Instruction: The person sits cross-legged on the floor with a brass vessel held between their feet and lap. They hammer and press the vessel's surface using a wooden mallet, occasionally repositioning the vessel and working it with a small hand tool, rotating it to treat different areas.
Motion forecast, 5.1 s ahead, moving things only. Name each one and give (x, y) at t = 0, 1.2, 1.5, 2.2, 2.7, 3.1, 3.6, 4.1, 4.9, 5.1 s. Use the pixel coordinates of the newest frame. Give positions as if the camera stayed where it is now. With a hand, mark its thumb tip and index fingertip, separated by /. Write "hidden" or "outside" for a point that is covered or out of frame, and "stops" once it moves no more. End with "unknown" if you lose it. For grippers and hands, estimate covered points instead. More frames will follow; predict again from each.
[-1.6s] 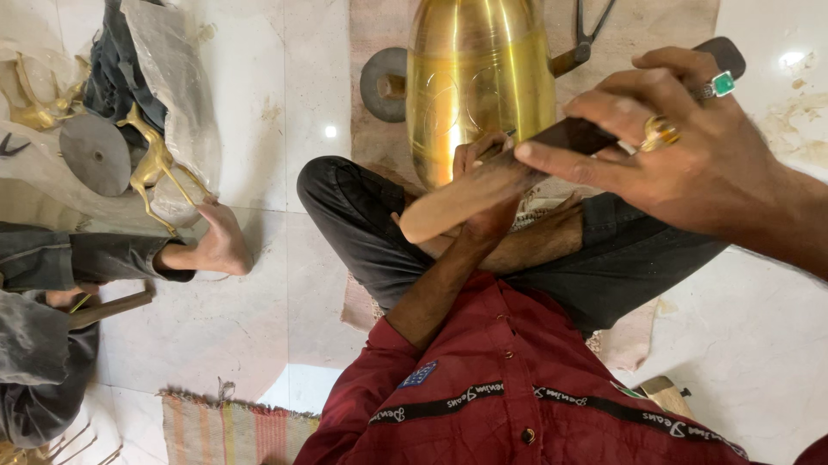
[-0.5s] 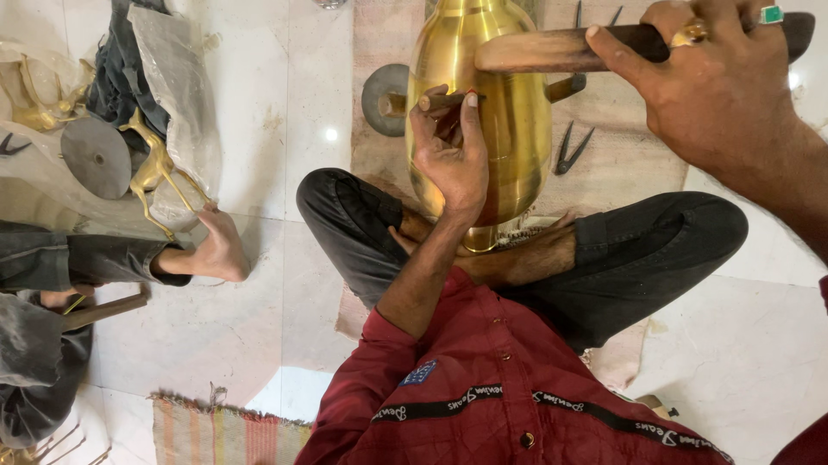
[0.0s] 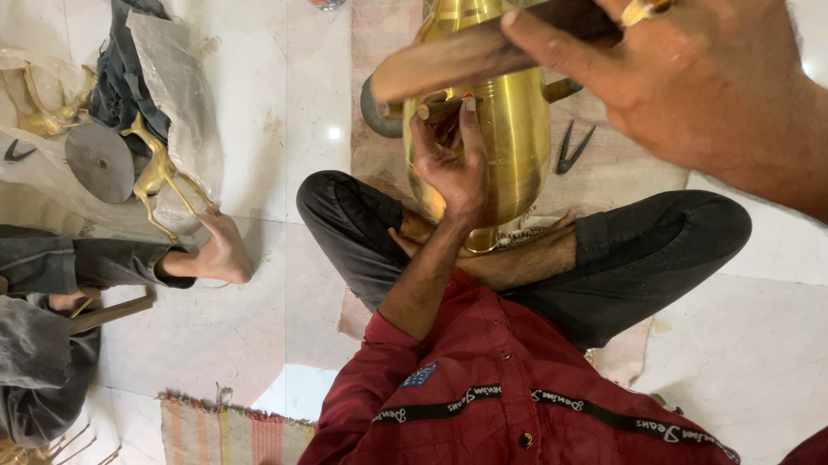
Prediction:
wooden mallet stick: (550, 32) (523, 37) (512, 35) (530, 32) (538, 24) (531, 32) (542, 26) (550, 24) (539, 13) (550, 18)
small metal chisel: (444, 107) hidden hidden hidden (447, 91) (447, 92) (452, 89) (452, 83) (457, 76) (457, 77)
left hand: (467, 105)/(449, 99) (466, 107)/(444, 87) (466, 103)/(442, 81) (466, 104)/(444, 84) (467, 104)/(448, 82) (466, 103)/(443, 79) (468, 103)/(449, 77) (468, 100)/(453, 78) (473, 96)/(459, 62) (472, 96)/(459, 62)
right hand: (593, 57)/(552, 28) (548, 71)/(508, 46) (538, 59)/(493, 27) (565, 50)/(504, 24) (583, 48)/(519, 8) (585, 56)/(527, 19) (598, 49)/(540, 5) (614, 44)/(554, 1) (615, 25)/(572, 6) (623, 28)/(582, 7)

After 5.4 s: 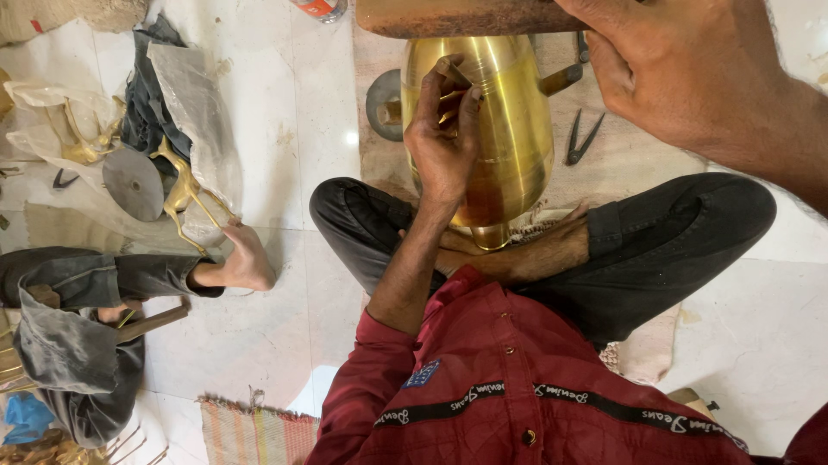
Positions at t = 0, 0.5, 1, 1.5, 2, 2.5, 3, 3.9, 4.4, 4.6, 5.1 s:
wooden mallet stick: (537, 13) (542, 14) (544, 17) (550, 22) (561, 18) (588, 10) (599, 17) (610, 20) (613, 10) stops
small metal chisel: (455, 75) (460, 74) (465, 73) (471, 74) (472, 68) (478, 62) (481, 63) (486, 62) (496, 52) stops
left hand: (473, 93)/(457, 61) (474, 94)/(458, 63) (476, 97)/(459, 61) (476, 96)/(459, 57) (479, 90)/(460, 47) (483, 91)/(470, 49) (483, 92)/(474, 48) (481, 93)/(476, 48) (491, 87)/(495, 44) (487, 86)/(493, 43) (495, 85)/(500, 49)
right hand: (595, 26)/outside (613, 10)/outside (592, 29)/outside (624, 35)/(584, 13) (631, 29)/(580, 10) (622, 29)/(615, 19) (628, 42)/(600, 12) (637, 50)/(630, 15) (649, 37)/outside (657, 31)/outside (651, 44)/(632, 1)

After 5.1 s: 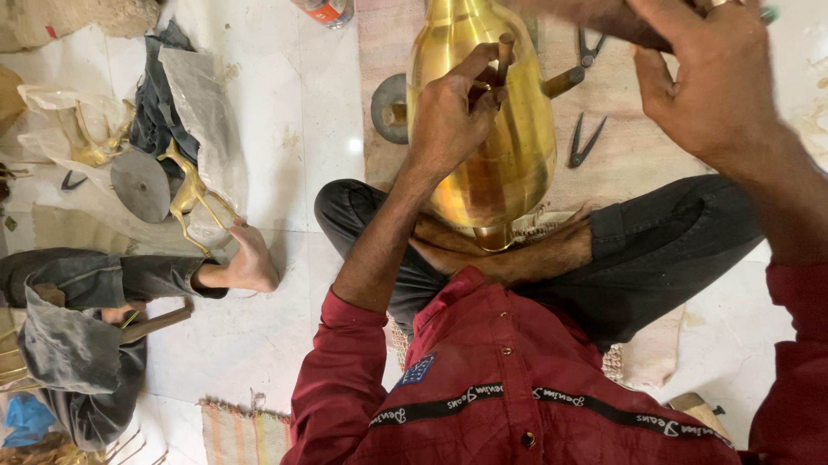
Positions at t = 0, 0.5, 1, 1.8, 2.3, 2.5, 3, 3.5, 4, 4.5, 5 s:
wooden mallet stick: (608, 15) (639, 27) (618, 27) (629, 32) (613, 29) (656, 36) (612, 48) (622, 44) (657, 47) (575, 127) (589, 112)
small metal chisel: (503, 57) (502, 60) (504, 64) (510, 60) (511, 55) (513, 58) (520, 66) (522, 60) (520, 63) (492, 66) (507, 69)
left hand: (498, 90)/(503, 54) (494, 93)/(499, 51) (496, 95)/(498, 48) (498, 93)/(507, 50) (501, 90)/(505, 50) (505, 92)/(511, 56) (499, 93)/(515, 59) (506, 90)/(513, 51) (504, 90)/(517, 63) (499, 99)/(497, 51) (506, 99)/(506, 53)
right hand: (651, 48)/(633, 7) (645, 51)/outside (646, 53)/outside (651, 59)/(643, 6) (659, 58)/(635, 9) (640, 56)/outside (637, 80)/(632, 22) (647, 78)/(636, 25) (645, 77)/(671, 16) (598, 172)/(600, 118) (605, 153)/(607, 106)

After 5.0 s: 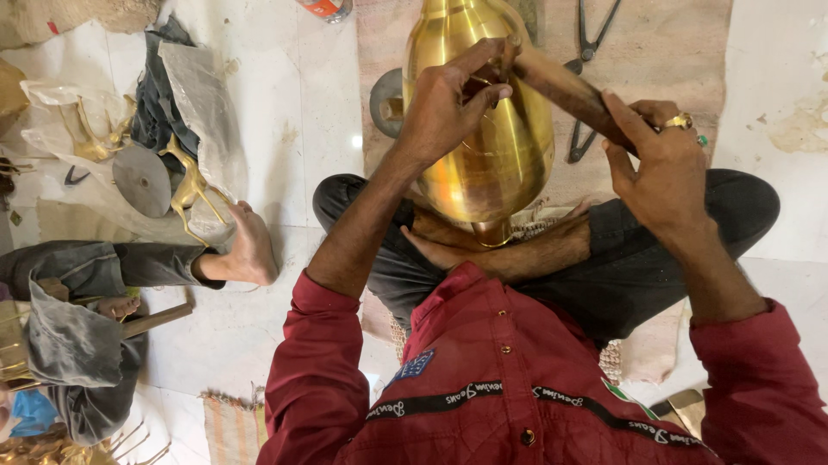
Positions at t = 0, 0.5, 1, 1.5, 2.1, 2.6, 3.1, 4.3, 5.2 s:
wooden mallet stick: (589, 106) (640, 51) (643, 50) (632, 56) (617, 64) (654, 68) (665, 72) (652, 84) (626, 76)
small metal chisel: (506, 62) (513, 59) (520, 59) (526, 56) (530, 63) (534, 73) (538, 77) (545, 73) (545, 75)
left hand: (504, 93)/(504, 46) (502, 87)/(512, 42) (507, 84)/(522, 42) (512, 86)/(522, 43) (512, 90)/(530, 46) (504, 89)/(540, 52) (520, 95)/(546, 60) stops
right hand: (605, 147)/(607, 99) (657, 99)/(663, 33) (640, 89)/(658, 27) (640, 100)/(661, 35) (643, 112)/(656, 53) (647, 129)/(678, 76) (635, 129)/(679, 78) (642, 136)/(675, 78) (641, 133)/(661, 82)

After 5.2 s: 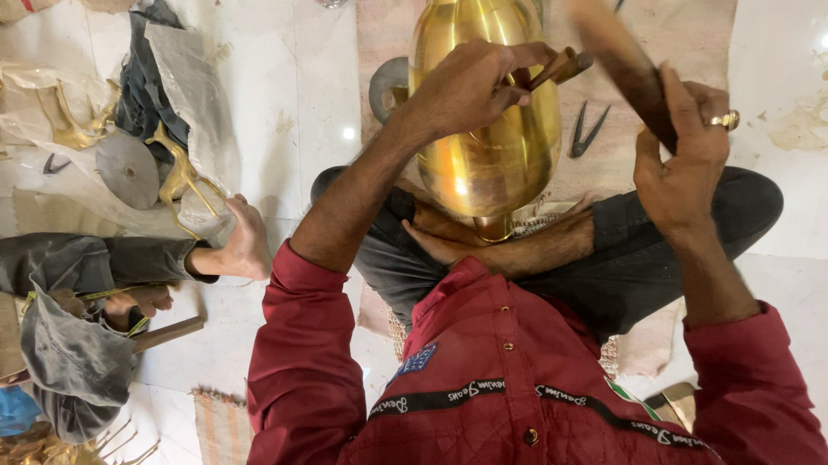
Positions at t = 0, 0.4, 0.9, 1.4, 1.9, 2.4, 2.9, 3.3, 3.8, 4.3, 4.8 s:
wooden mallet stick: (631, 71) (649, 80) (656, 69) (646, 59) (610, 57) (609, 41) (601, 41) (601, 35) (610, 39) (572, 52) (560, 70)
small metal chisel: (550, 68) (544, 68) (537, 71) (525, 79) (514, 82) (513, 75) (509, 80) (505, 76) (502, 88) (497, 100) (493, 114)
left hand: (530, 89)/(555, 51) (526, 87)/(552, 50) (516, 97)/(539, 57) (512, 107)/(523, 65) (506, 108)/(512, 60) (508, 101)/(511, 56) (508, 108)/(505, 64) (499, 111)/(502, 76) (501, 114)/(498, 74) (499, 121)/(494, 89) (492, 134)/(488, 105)
right hand: (643, 129)/(667, 77) (646, 131)/(684, 72) (649, 114)/(683, 51) (661, 98)/(677, 44) (660, 86)/(645, 42) (663, 66)/(635, 35) (660, 64)/(627, 25) (661, 54)/(603, 21) (647, 71)/(616, 28) (638, 61)/(586, 42) (635, 79)/(583, 58)

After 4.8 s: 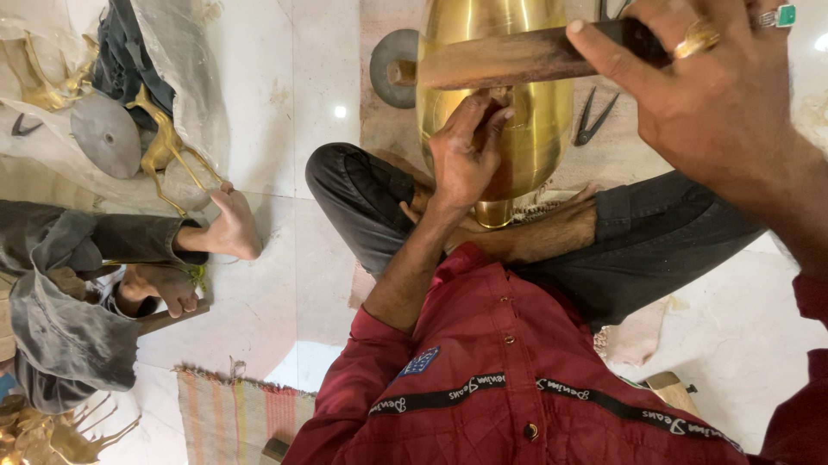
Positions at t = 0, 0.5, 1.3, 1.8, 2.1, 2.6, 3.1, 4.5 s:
wooden mallet stick: (576, 52) (583, 59) (547, 69) (539, 82) (538, 89) (555, 91) (548, 93) (560, 109)
small metal chisel: (499, 96) (488, 98) (485, 111) hidden hidden hidden hidden (476, 168)
left hand: (497, 117)/(495, 87) (497, 111)/(489, 91) (496, 119)/(489, 107) (496, 122)/(478, 96) (499, 127)/(490, 112) (495, 131)/(483, 116) (493, 135)/(474, 114) (495, 146)/(489, 136)
right hand: (653, 65)/(603, 40) (636, 84)/(574, 53) (615, 77)/(553, 56) (614, 88)/(545, 66) (604, 94)/(534, 71) (592, 101)/(536, 78) (595, 106)/(538, 87) (577, 130)/(533, 102)

